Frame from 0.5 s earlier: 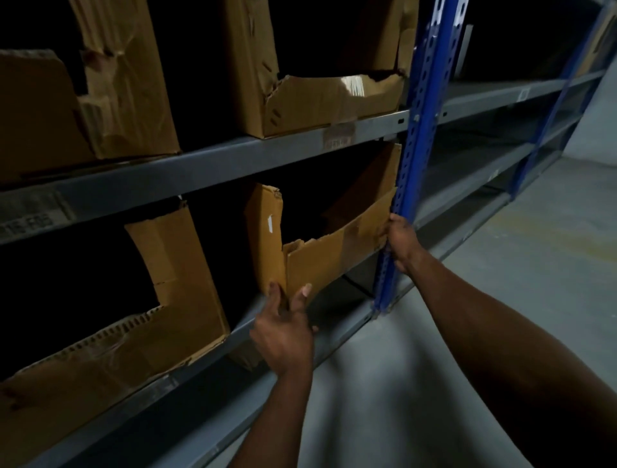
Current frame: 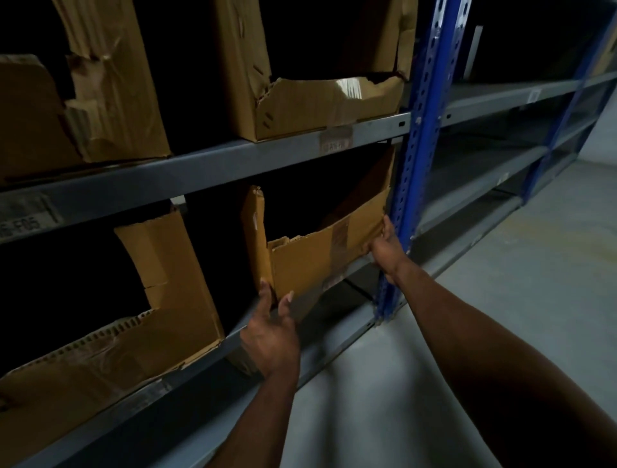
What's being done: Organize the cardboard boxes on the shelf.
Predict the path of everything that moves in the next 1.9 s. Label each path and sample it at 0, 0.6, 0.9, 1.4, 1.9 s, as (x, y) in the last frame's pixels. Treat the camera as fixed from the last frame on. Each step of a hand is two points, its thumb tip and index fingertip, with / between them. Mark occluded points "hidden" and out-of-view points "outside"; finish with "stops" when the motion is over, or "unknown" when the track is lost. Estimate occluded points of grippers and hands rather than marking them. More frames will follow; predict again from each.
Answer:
left hand: (289, 295)/(261, 279) (281, 310)/(267, 298) (279, 306)/(267, 296) (316, 343)/(278, 307) (331, 339)/(276, 306)
right hand: (362, 249)/(382, 215) (358, 269)/(380, 232) (361, 265)/(379, 240) (357, 288)/(377, 247) (351, 283)/(377, 245)

